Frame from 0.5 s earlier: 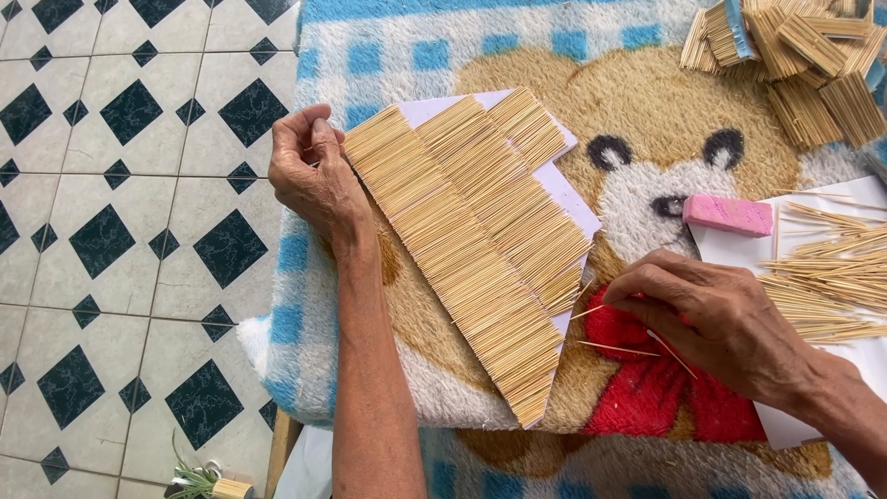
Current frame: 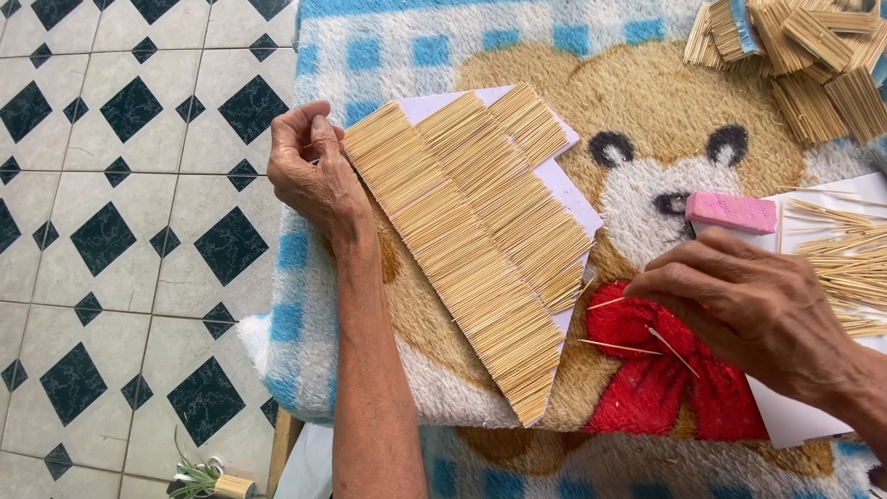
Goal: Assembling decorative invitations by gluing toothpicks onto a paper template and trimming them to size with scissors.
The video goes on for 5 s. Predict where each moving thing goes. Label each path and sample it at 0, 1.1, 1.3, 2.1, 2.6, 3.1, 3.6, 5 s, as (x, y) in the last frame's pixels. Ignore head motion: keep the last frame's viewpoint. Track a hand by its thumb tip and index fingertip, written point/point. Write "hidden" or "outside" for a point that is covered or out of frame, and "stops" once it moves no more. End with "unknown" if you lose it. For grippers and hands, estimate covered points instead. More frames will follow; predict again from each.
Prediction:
single wooden toothpick: (607, 302) (593, 304) (600, 297) (611, 294) (618, 286) (588, 309) stops
right hand: (648, 301)/(631, 288) (627, 301)/(611, 300) (638, 301)/(625, 292) (642, 295)/(631, 281) (653, 294)/(637, 270) (622, 302)/(608, 300) stops

